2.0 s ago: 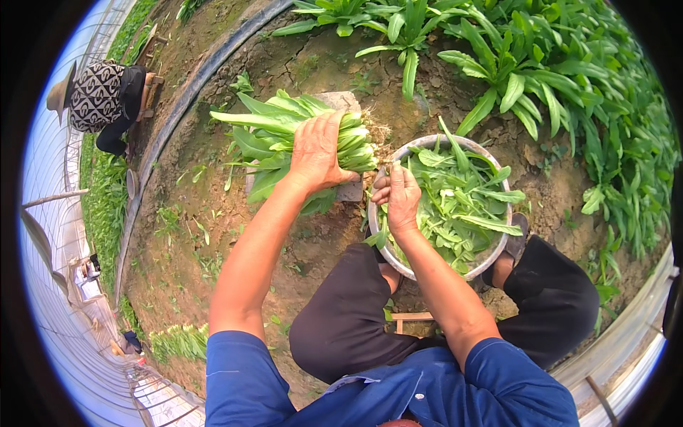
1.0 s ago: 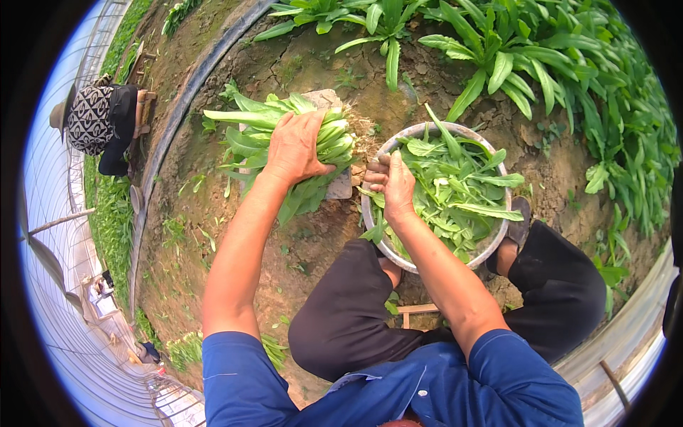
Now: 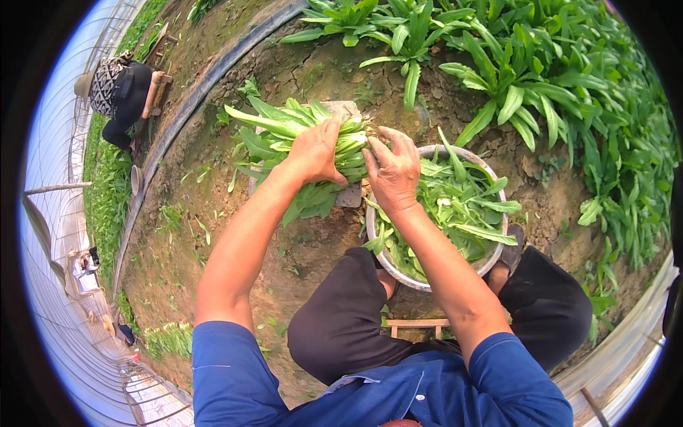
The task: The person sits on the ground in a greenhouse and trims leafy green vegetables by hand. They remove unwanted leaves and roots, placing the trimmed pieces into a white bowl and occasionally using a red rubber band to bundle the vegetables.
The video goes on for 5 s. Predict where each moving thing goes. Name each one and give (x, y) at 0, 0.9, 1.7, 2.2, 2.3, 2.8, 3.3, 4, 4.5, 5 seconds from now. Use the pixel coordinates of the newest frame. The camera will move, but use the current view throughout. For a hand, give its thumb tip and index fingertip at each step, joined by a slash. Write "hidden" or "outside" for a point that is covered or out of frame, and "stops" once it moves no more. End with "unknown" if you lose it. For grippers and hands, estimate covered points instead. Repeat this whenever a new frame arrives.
bundle of leafy greens: (301, 147) (302, 152) (308, 155) (303, 155) (302, 159) (302, 154) (298, 156) (299, 159) stops
small blue bowl of red bands: hidden hidden hidden hidden hidden hidden (490, 351) (541, 286) stops
left hand: (342, 181)/(341, 119) (344, 179)/(350, 127) (346, 173)/(350, 127) (348, 176)/(347, 126) (347, 179)/(344, 128) (345, 171)/(344, 121) (324, 165)/(321, 120) (330, 169)/(329, 126) stops
right hand: (368, 153)/(373, 139) (423, 150)/(407, 151) (426, 132)/(421, 131) (430, 194)/(442, 173) (429, 197)/(441, 175) (542, 207)/(549, 202) (505, 340)/(506, 339) (554, 276)/(556, 278) (535, 276)/(537, 276) (537, 286)/(535, 286)

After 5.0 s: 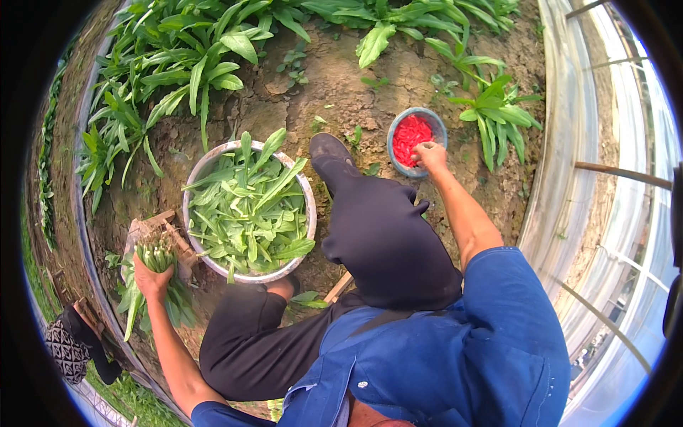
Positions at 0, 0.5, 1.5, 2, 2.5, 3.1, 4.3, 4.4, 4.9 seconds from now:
bundle of leafy greens: (155, 282) (155, 281) (153, 283) (157, 274) (167, 252) (167, 251) (158, 271) (159, 274) (157, 280)
red rubber band: hidden hidden hidden hidden hidden hidden (154, 221) (168, 234) (178, 235)
left hand: (168, 264)/(142, 245) (177, 263)/(147, 242) (183, 267)/(157, 240) (186, 250)/(154, 235) (193, 227)/(159, 213) (189, 222)/(157, 206) (185, 247)/(154, 228) (184, 250)/(152, 229) (181, 254)/(152, 239)
right hand: (415, 144)/(415, 145) (362, 117)/(360, 116) (148, 243)/(143, 243) (148, 216)/(148, 215) (157, 192)/(155, 191) (149, 204)/(144, 208) (156, 220)/(136, 201) (179, 235)/(133, 220) (193, 254)/(173, 207)

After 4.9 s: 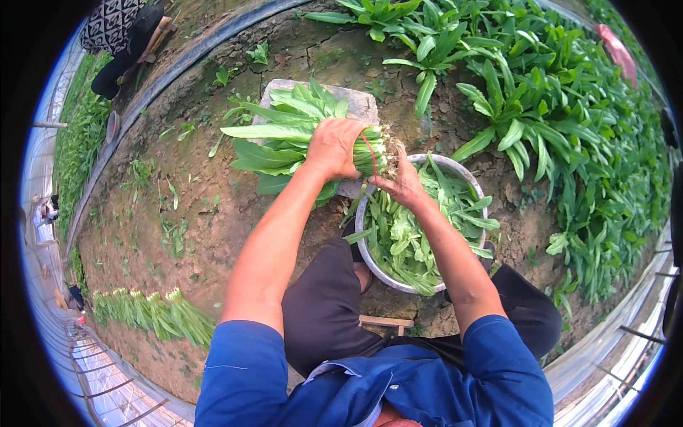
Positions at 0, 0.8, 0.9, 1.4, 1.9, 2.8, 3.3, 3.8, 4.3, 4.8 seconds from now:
bundle of leafy greens: (309, 141) (309, 141) (308, 139) (320, 130) (327, 134) (316, 136) (298, 221) (419, 281) (448, 266) (476, 270)
red rubber band: (372, 155) (367, 147) (365, 146) (373, 144) (368, 138) (326, 153) (269, 177) hidden hidden hidden
left hand: (359, 167)/(366, 127) (363, 158)/(362, 125) (363, 155)/(362, 125) (374, 152)/(374, 109) (372, 152)/(378, 116) (342, 160)/(345, 103) (254, 243)/(301, 115) (429, 296)/(422, 213) (475, 305)/(445, 185) (506, 310)/(497, 214)
right hand: (366, 183)/(395, 138) (367, 169)/(367, 167) (364, 167)/(363, 166) (371, 178)/(373, 168) (392, 158)/(385, 144) (372, 140)/(360, 126) (336, 234)/(384, 127) (366, 317)/(505, 250) (461, 314)/(530, 175) (513, 309)/(548, 185)

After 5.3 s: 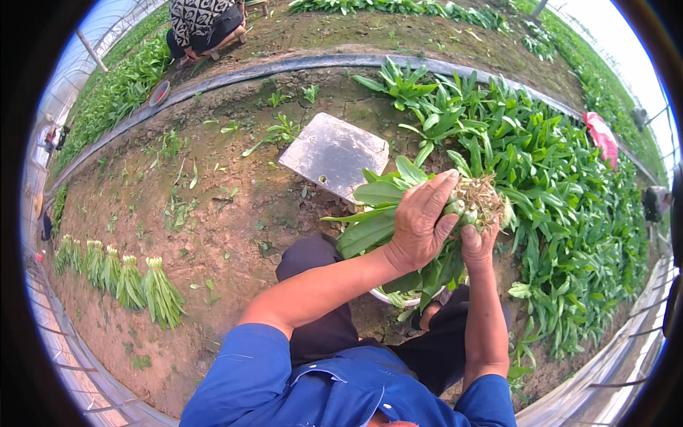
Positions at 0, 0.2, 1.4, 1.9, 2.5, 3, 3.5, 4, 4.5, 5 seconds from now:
bundle of leafy greens: (427, 219) (421, 222) (439, 223) (287, 145) (202, 331) (217, 301) stops
white basin of trimmed leaves: (414, 275) (414, 275) (414, 275) (414, 275) (414, 275) (414, 275) (402, 251) (400, 243) (430, 239) (429, 244)
left hand: (459, 216)/(454, 173) (460, 221)/(456, 176) (467, 243)/(448, 163) (332, 154)/(282, 104) (218, 309)/(196, 300) (212, 257)/(189, 241) (275, 234)/(268, 205) (271, 268)/(264, 241) (280, 269)/(278, 246) (367, 191)/(375, 180)
right hand: (464, 228)/(482, 185) (466, 230)/(480, 191) (478, 225)/(500, 181) (444, 200)/(465, 167) (437, 240)/(438, 221) (446, 233)/(386, 229) (391, 277)/(388, 285) (403, 283)/(400, 287) (461, 265)/(461, 269) (535, 317)/(529, 317)

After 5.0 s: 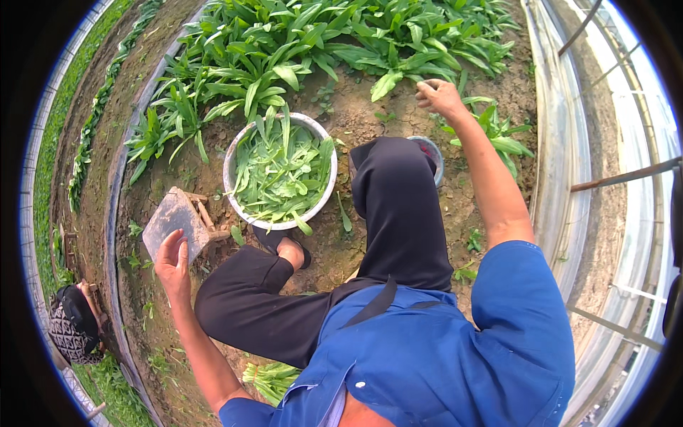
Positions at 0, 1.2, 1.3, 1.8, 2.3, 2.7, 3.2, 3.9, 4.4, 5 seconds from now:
small leafy green plant: (493, 133) (496, 141) (495, 137) (492, 146) (429, 94) (266, 105) (226, 158) (204, 192) (198, 194) (196, 185)
left hand: (184, 243)/(178, 230) (206, 274)/(204, 265) (207, 272)/(205, 263) (209, 270)/(206, 260) (233, 228)/(230, 208) (289, 156)/(272, 125) (286, 158)/(274, 143) (239, 161)/(250, 149) (212, 162)/(237, 150) (208, 161)/(228, 145)
right hand: (416, 82)/(416, 88) (473, 157)/(476, 158) (474, 152)/(477, 153) (474, 160)/(478, 161) (449, 114)/(451, 106) (335, 93)/(334, 78) (268, 129)/(272, 132) (242, 139)/(251, 144) (253, 162)/(255, 153) (252, 178)/(247, 164)

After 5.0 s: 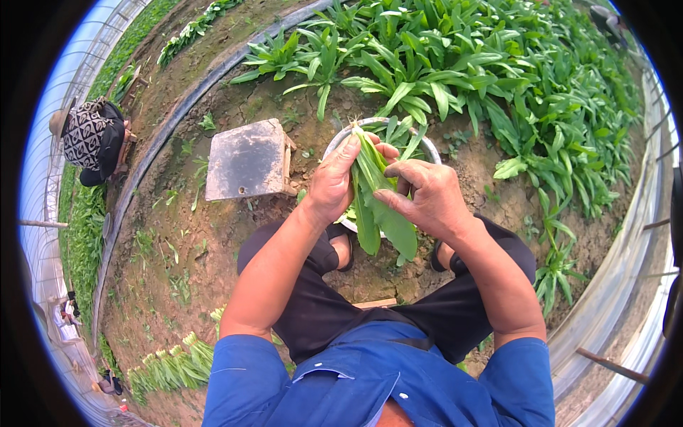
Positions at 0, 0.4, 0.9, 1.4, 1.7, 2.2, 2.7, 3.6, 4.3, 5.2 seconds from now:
small leafy green plant: (377, 190) (377, 182) (349, 167) (341, 156) (337, 183) (354, 193) (339, 199) (318, 198) (325, 200) (333, 201)
left hand: (351, 138)/(378, 137) (382, 159)/(394, 140) (381, 189)/(387, 171) (358, 153)/(354, 138) (354, 169)/(358, 159) (369, 181)/(374, 175) (354, 187)/(358, 182) (331, 193)/(331, 188) (334, 198)/(336, 192) (341, 201)/(344, 194)
right hand: (383, 188)/(388, 172) (384, 185)/(393, 169) (412, 191)/(428, 206) (526, 130)/(521, 129) (496, 277)/(504, 287) (470, 268)/(462, 272) (493, 277)/(492, 277) (510, 284)/(514, 287) (514, 283)/(513, 287) (486, 197)/(485, 193)

